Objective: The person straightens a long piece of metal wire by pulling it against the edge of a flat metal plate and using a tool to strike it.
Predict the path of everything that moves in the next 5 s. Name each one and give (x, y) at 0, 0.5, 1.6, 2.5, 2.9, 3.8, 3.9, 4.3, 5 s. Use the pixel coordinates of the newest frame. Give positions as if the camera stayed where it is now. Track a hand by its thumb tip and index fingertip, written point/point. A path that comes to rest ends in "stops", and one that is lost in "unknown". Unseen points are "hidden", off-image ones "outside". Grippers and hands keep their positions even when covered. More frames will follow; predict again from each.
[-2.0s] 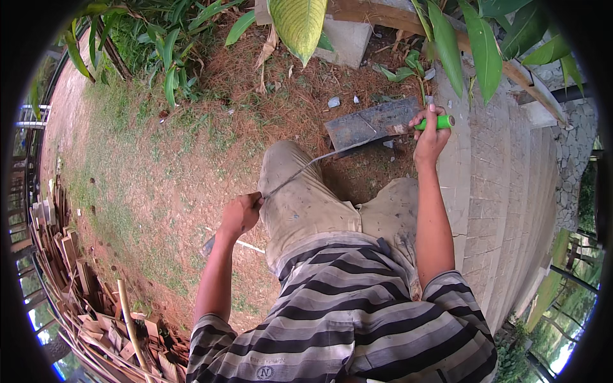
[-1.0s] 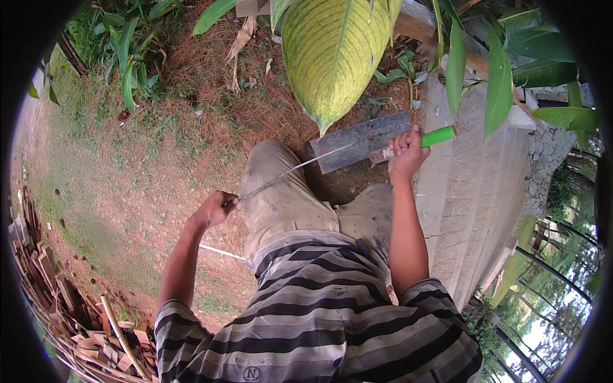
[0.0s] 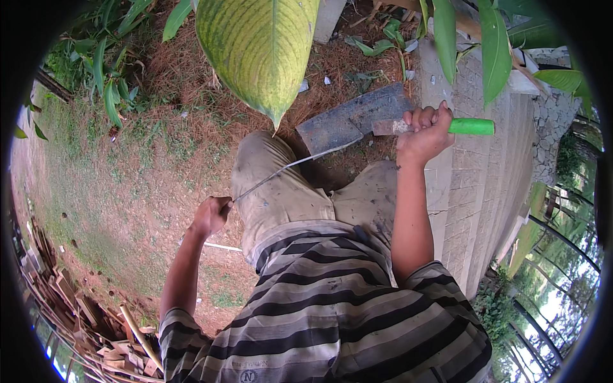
long metal wire paint roller frame with gray handle: (271, 176) (280, 178) (278, 181) (282, 180) (281, 182) (284, 182) (284, 182) (284, 179) (281, 184)
scraper with green handle: (436, 126) (405, 124) (408, 95) (420, 77) (395, 90) (405, 107) (415, 106) (395, 118) (399, 115)
left hand: (231, 203)/(227, 207) (244, 215)/(234, 226) (247, 220)/(236, 231) (249, 218)/(240, 231) (249, 218)/(243, 231) (251, 217)/(248, 223) (251, 218)/(250, 222) (254, 222)/(250, 224) (250, 227)/(247, 225)
right hand: (435, 105)/(429, 120) (409, 104)/(404, 119) (408, 78)/(406, 88) (410, 59)/(410, 73) (392, 70)/(393, 82) (398, 88)/(400, 105) (399, 88)/(401, 103) (391, 101)/(390, 115) (397, 99)/(397, 109)

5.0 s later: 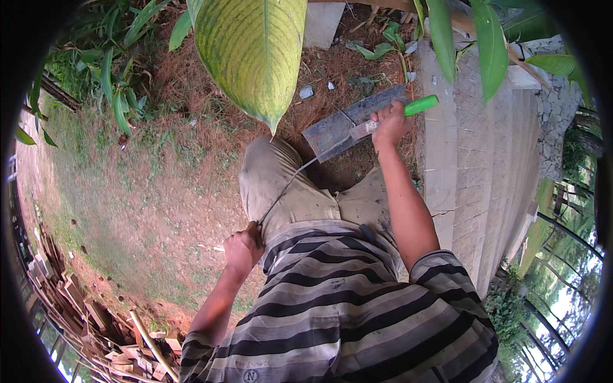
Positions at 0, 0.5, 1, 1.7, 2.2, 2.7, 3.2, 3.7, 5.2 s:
long metal wire paint roller frame with gray handle: (285, 188) (285, 188) (284, 195) (298, 198) (301, 200) (316, 210) (319, 217) (322, 207) (325, 190)
scraper with green handle: (397, 115) (377, 116) (388, 106) (390, 132) (350, 160) (371, 174) (361, 175) (369, 156) (390, 140)
left hand: (256, 230)/(254, 228) (257, 227)/(256, 228) (253, 253)/(246, 257) (280, 250)/(261, 240) (295, 238)/(268, 229) (320, 238)/(292, 232) (318, 252)/(301, 241) (318, 242)/(305, 235) (314, 245)/(295, 233)
right hand: (393, 99)/(394, 109) (374, 100)/(375, 113) (386, 93)/(387, 106) (388, 114)/(387, 126) (353, 137)/(356, 152) (368, 155)/(370, 167) (366, 155)/(360, 168) (367, 141)/(364, 157) (384, 127)/(377, 145)

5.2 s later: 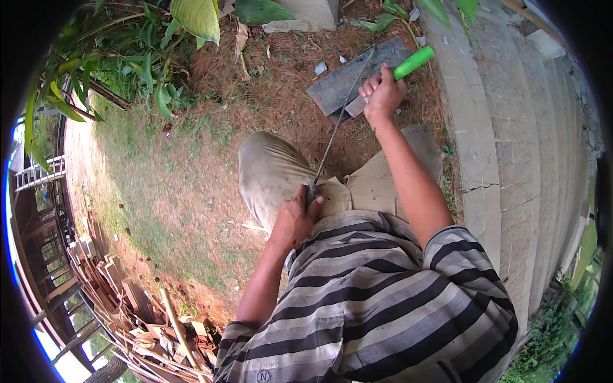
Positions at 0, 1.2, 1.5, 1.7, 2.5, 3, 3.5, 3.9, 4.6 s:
long metal wire paint roller frame with gray handle: (330, 142) (337, 143) (338, 141) (343, 136) (337, 139) (338, 139) (337, 139) (336, 140) (328, 147)
scraper with green handle: (387, 80) (350, 72) (342, 67) (349, 57) (330, 77) (362, 63) (365, 67) (359, 75) (360, 99)
left hand: (320, 199)/(303, 190) (330, 203)/(314, 202) (332, 202)/(316, 202) (333, 200)/(317, 199) (332, 200)/(316, 199) (327, 196)/(314, 192) (329, 194)/(319, 193) (324, 190)/(319, 197) (309, 183)/(316, 201)
right hand: (377, 68)/(375, 87) (338, 58)/(343, 71) (330, 57)/(338, 65) (331, 54)/(339, 63) (319, 70)/(326, 79) (350, 52)/(355, 65) (359, 54)/(363, 63) (352, 62)/(356, 71) (355, 82)/(358, 97)

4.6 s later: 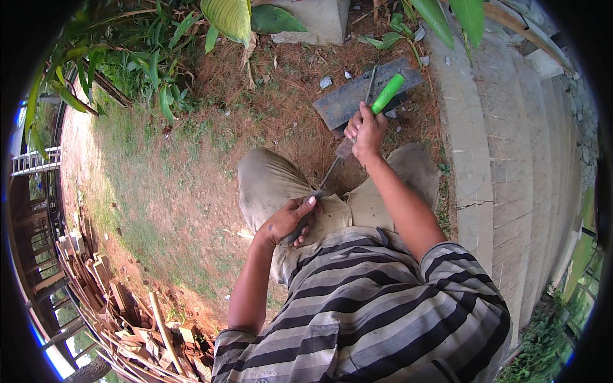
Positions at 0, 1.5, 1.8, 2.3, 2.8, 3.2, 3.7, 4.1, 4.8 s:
long metal wire paint roller frame with gray handle: (335, 161) (333, 159) (339, 159) (307, 135) (311, 133) (311, 133) (311, 133) (328, 149) (342, 154)
scraper with green handle: (370, 116) (363, 137) (368, 112) (403, 154) (398, 169) (404, 165) (410, 169) (405, 169) (395, 114)
left hand: (316, 196)/(321, 214) (300, 189)/(314, 211) (326, 201)/(325, 215) (281, 198)/(267, 183) (354, 228)/(352, 191) (343, 184)/(340, 157) (309, 167)/(301, 142) (306, 204)/(305, 181) (326, 226)/(313, 213)
right hand: (366, 98)/(368, 113) (359, 117)/(359, 135) (360, 98)/(363, 113) (394, 159)/(399, 153) (403, 177)/(403, 168) (406, 174)/(407, 163) (410, 174)/(411, 162) (407, 174)/(404, 162) (386, 104)/(380, 106)

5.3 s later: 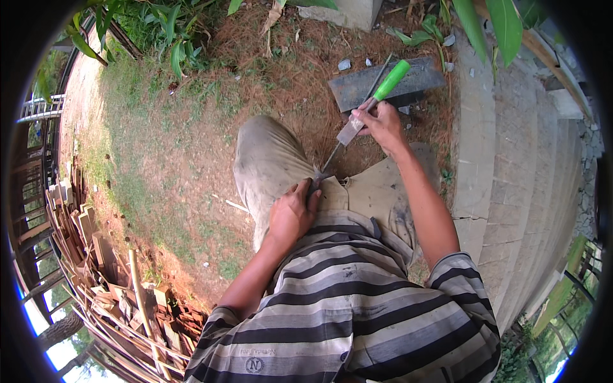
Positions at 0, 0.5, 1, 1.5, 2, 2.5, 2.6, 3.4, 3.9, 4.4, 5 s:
long metal wire paint roller frame with gray handle: (339, 143) (345, 138) (343, 138) (345, 135) (346, 132) (344, 132) (345, 134) (348, 139) (360, 118) (357, 139) (333, 144)
scraper with green handle: (374, 101) (382, 98) (374, 114) (373, 118) (386, 125) (413, 135) (413, 137) (419, 138) (416, 138) (425, 140) (406, 145)
left hand: (318, 194)/(310, 185) (320, 192)/(311, 181) (321, 193)/(312, 178) (322, 193)/(314, 178) (321, 189)/(310, 174) (320, 186)/(304, 177) (320, 186)/(307, 180) (319, 196)/(325, 202) (336, 189)/(321, 177) (326, 195)/(318, 188) (280, 200)/(268, 209)
right hand: (353, 114)/(359, 110) (355, 113)/(360, 114) (357, 124)/(363, 121) (358, 121)/(364, 121) (364, 129)/(370, 129) (395, 130)/(397, 132) (396, 131)/(398, 132) (402, 131)/(404, 132) (399, 131)/(401, 133) (411, 130)/(413, 133) (399, 132)/(402, 124)

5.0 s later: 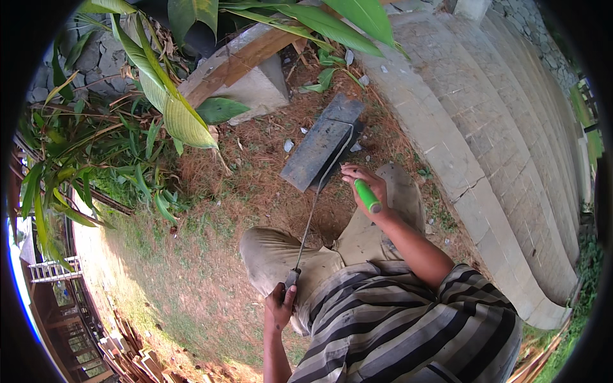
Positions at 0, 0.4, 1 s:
scraper with green handle: (360, 185) (354, 168) (440, 156)
right hand: (348, 179)/(345, 172) (349, 167)/(339, 157) (445, 169)/(447, 160)

